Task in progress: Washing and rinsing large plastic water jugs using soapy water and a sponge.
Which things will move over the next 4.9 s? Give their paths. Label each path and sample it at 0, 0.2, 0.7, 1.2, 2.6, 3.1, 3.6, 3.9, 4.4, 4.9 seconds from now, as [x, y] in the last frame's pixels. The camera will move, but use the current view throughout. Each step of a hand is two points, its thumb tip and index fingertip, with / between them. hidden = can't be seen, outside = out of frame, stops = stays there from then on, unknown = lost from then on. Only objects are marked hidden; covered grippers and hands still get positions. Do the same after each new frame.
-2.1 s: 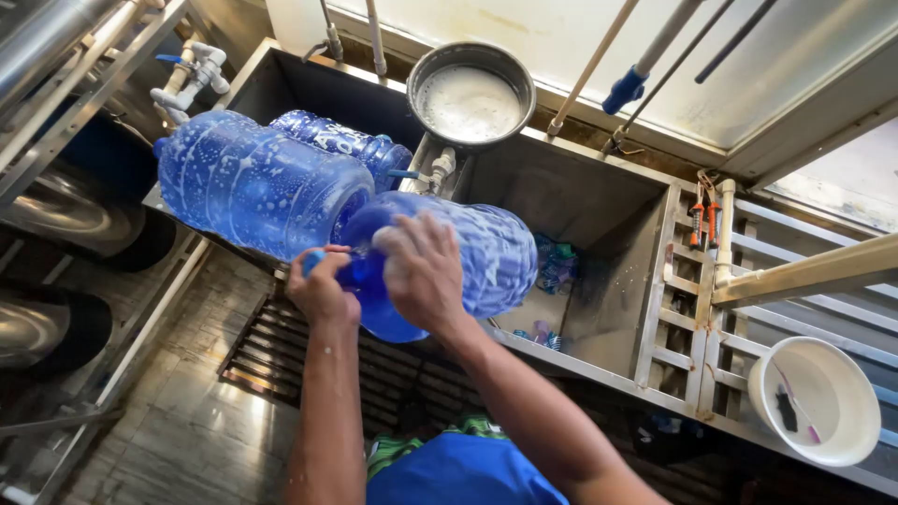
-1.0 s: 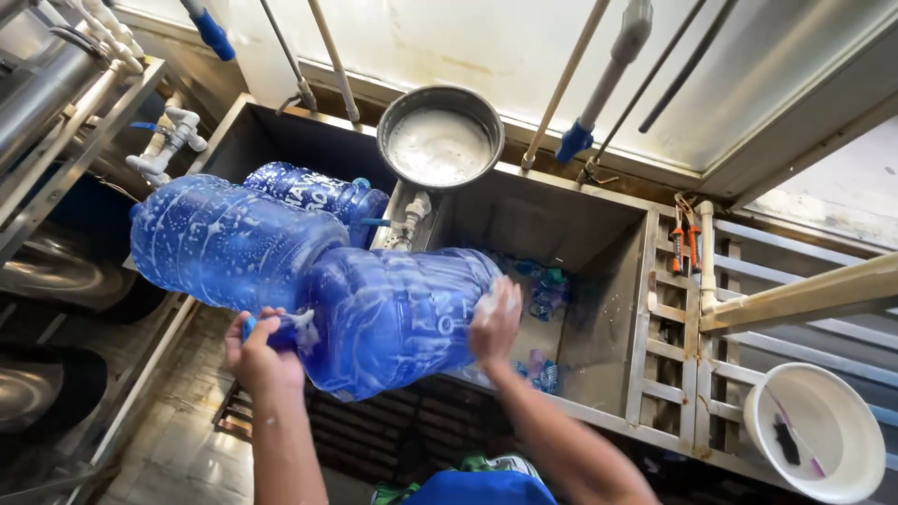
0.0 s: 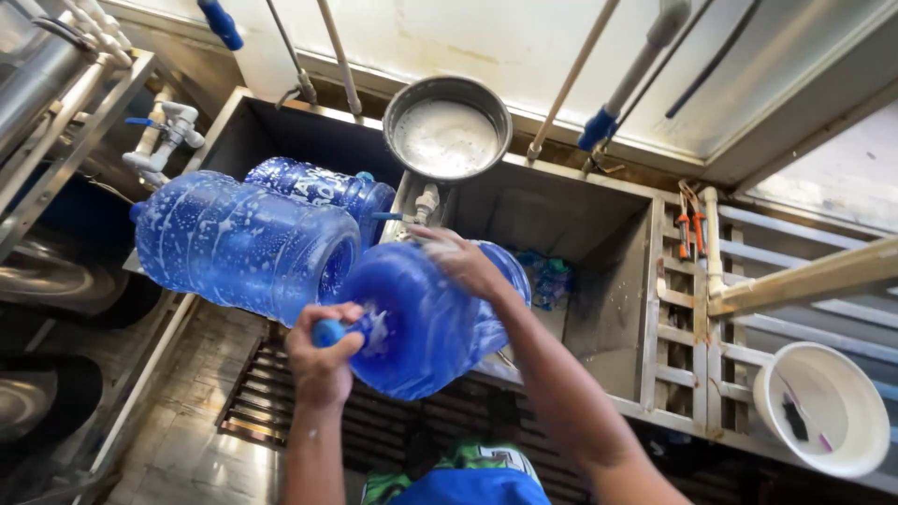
deep blue plastic water jug: [428, 314] [416, 316] [432, 321] [460, 286] [403, 159] [291, 114] [287, 128] stops
grey soapy sponge: [438, 250] [505, 292] [505, 258] hidden [511, 181] [359, 114] [384, 191] [425, 224] [488, 267] [459, 284]
left hand: [363, 337]/[336, 318] [307, 334]/[281, 321] [337, 349]/[314, 333] [468, 316]/[449, 275] [284, 90]/[300, 96] [173, 67]/[187, 69] [264, 129]/[237, 124] [371, 185]/[357, 176] [399, 337]/[387, 323] [399, 301]/[393, 294]
right hand: [432, 261]/[420, 234] [502, 288]/[510, 263] [506, 256]/[498, 243] [558, 277]/[541, 288] [514, 160]/[506, 148] [340, 105]/[364, 93] [367, 184]/[372, 181] [416, 217]/[414, 206] [476, 244]/[466, 251] [460, 263]/[438, 277]

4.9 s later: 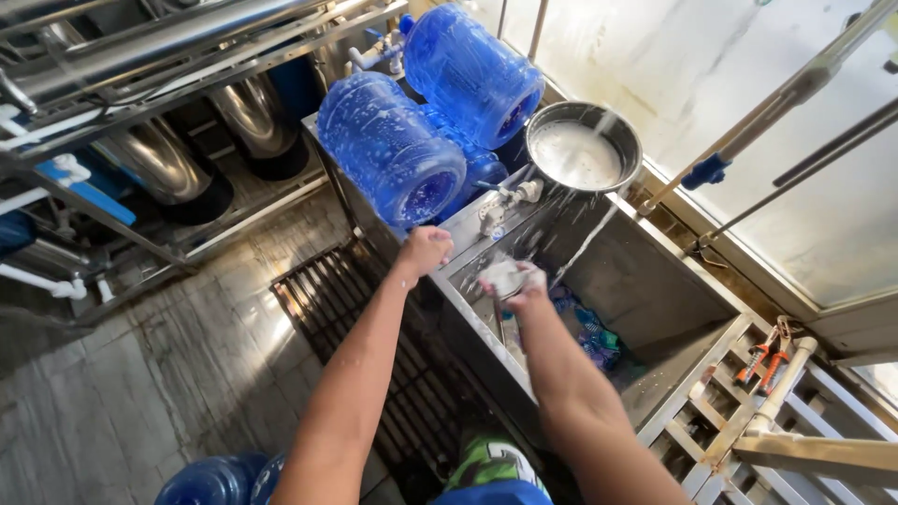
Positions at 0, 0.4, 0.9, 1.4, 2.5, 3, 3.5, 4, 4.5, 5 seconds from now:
grey soapy sponge: [504, 278] [481, 322] [489, 311] [477, 292] outside [245, 476] [274, 454] [293, 458] [318, 492] [308, 470]
left hand: [450, 244]/[450, 238] [489, 214]/[487, 209] [484, 226]/[483, 223] [462, 253]/[464, 255] [229, 503]/[228, 497] outside outside outside outside [231, 500]/outside
right hand: [517, 261]/[491, 261] [495, 311]/[474, 304] [504, 297]/[490, 289] [489, 275]/[474, 271] outside [244, 458]/[227, 462] [278, 432]/[260, 439] [296, 438]/[280, 444] [321, 470]/[307, 477] [310, 451]/[295, 457]

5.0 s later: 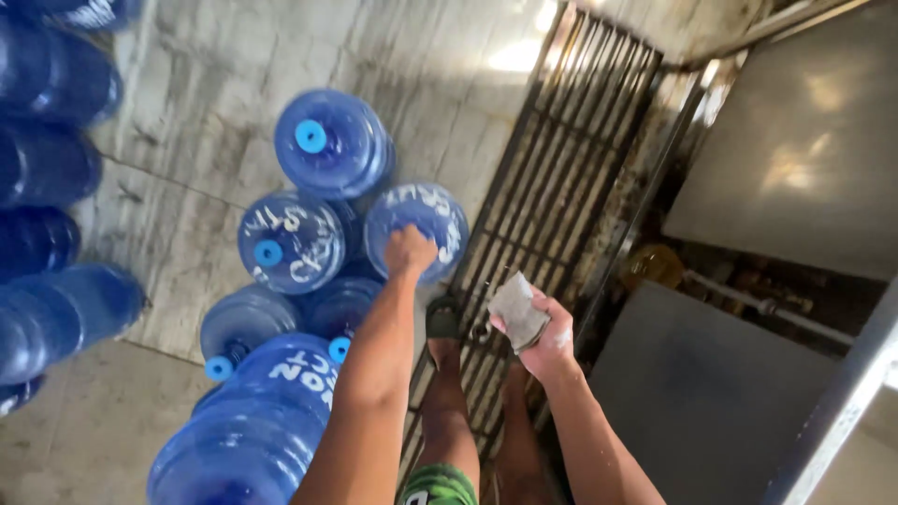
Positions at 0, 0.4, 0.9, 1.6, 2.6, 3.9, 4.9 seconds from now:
pale blue water jug with painted lettering: [415, 234] [487, 338] outside outside outside outside outside
grey soapy sponge: [518, 311] [668, 346] outside outside outside outside outside
left hand: [426, 235]/[411, 232] [469, 347]/[445, 304] outside outside outside outside outside
right hand: [538, 300]/[514, 279] [711, 348]/[675, 302] outside outside outside outside outside

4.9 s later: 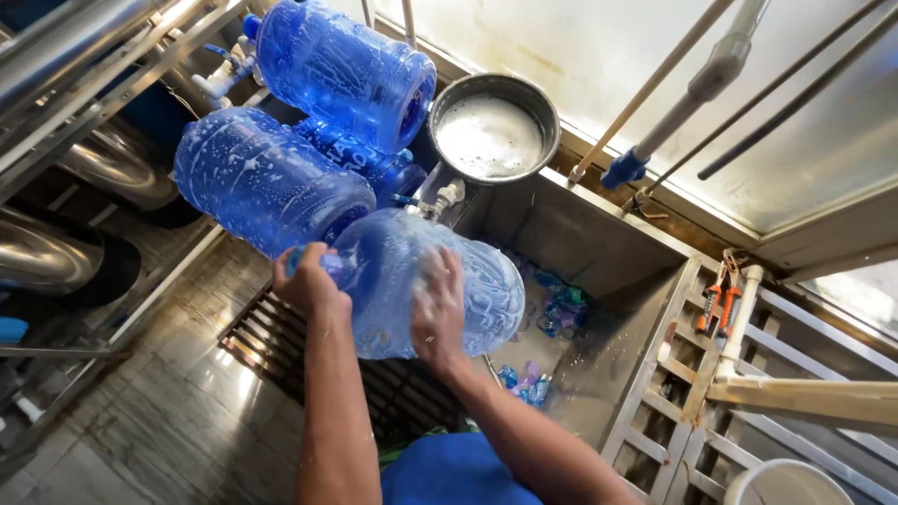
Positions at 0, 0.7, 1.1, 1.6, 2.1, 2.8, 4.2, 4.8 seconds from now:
pale blue water jug with painted lettering: [425, 286] [423, 297] [404, 303] [418, 317] [432, 308] [416, 308] [404, 302] [399, 293]
grey soapy sponge: [428, 288] [420, 296] [503, 278] [413, 233] [403, 310] [396, 326] [427, 321] [476, 332]
left hand: [320, 243]/[298, 243] [316, 256]/[296, 254] [290, 299]/[268, 283] [352, 313]/[330, 293] [325, 290]/[310, 283] [299, 287]/[279, 287] [276, 307]/[254, 301] [251, 283]/[237, 286]
right hand: [420, 287]/[428, 249] [412, 292]/[424, 256] [500, 271]/[495, 252] [405, 252]/[390, 214] [384, 318]/[382, 280] [385, 319]/[394, 279] [416, 310]/[426, 277] [470, 348]/[478, 316]

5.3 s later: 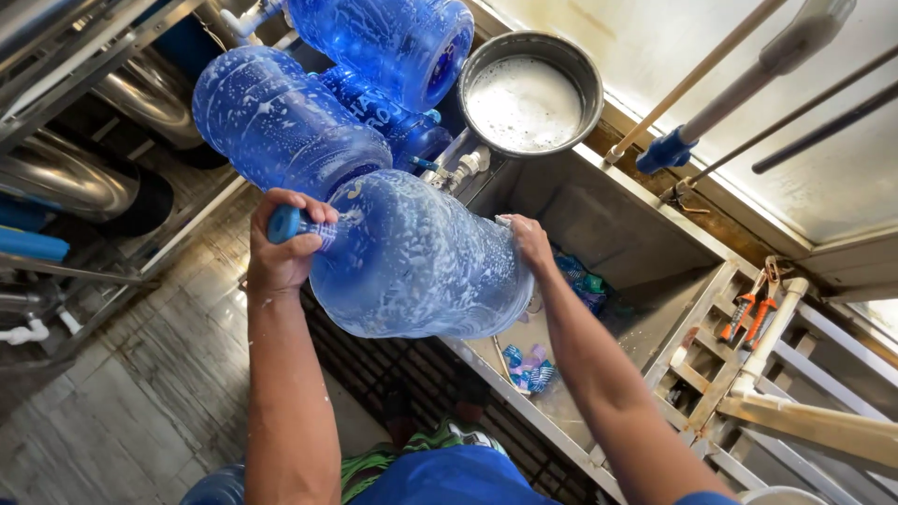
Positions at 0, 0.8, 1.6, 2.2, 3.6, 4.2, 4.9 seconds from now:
pale blue water jug with painted lettering: [418, 258] [436, 257] [418, 271] [452, 318] outside [354, 119] [354, 119]
grey soapy sponge: [505, 223] [511, 234] [510, 230] hidden [368, 71] [359, 176] [431, 480]
left hand: [310, 232]/[291, 197] [333, 242]/[318, 204] [263, 234]/[261, 243] [325, 295]/[321, 263] outside [242, 66]/[200, 21] [464, 466]/[486, 464]
right hand: [514, 220]/[501, 218] [512, 240]/[503, 237] [513, 223]/[498, 216] [579, 331]/[560, 322] [325, 61]/[376, 53] [347, 164]/[368, 163] [437, 473]/[456, 465]

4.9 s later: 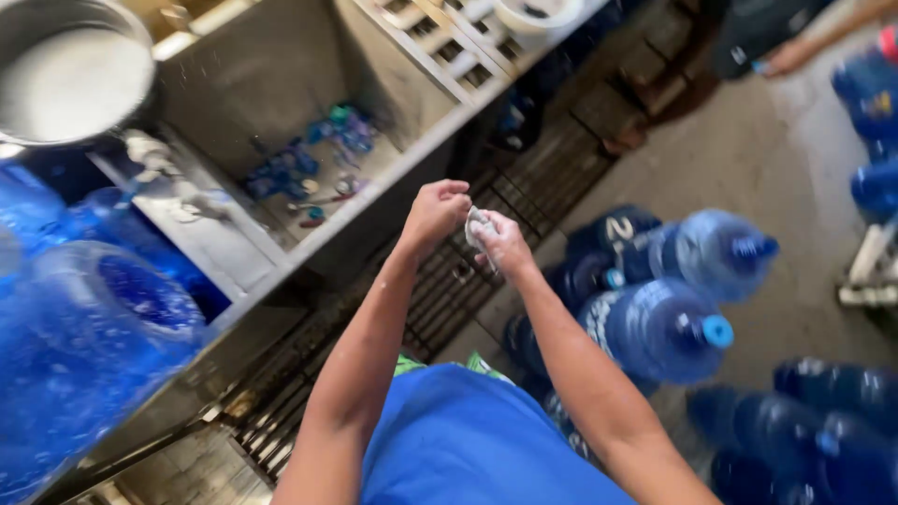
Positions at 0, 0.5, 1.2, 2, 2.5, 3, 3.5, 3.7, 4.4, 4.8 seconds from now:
blue water jug with light blue cap: [652, 331] [652, 331] [815, 232] [595, 176] [378, 121] [246, 123] [255, 236] [243, 240] [280, 239] [267, 252]
grey soapy sponge: [480, 233] [685, 313] [788, 367] [718, 277] [487, 141] [311, 149] [130, 156] [143, 148] [302, 149] [235, 184]
left hand: [465, 200]/[465, 186] [716, 263]/[713, 261] [787, 245]/[792, 235] unknown
right hand: [473, 225]/[469, 214] [693, 293]/[681, 291] [805, 350]/[791, 348] [738, 252]/[723, 253] [495, 118]/[485, 117] [335, 101]/[328, 108] [103, 152]/[93, 148] [139, 180]/[123, 177] [302, 153]/[295, 138] [243, 179]/[220, 182]

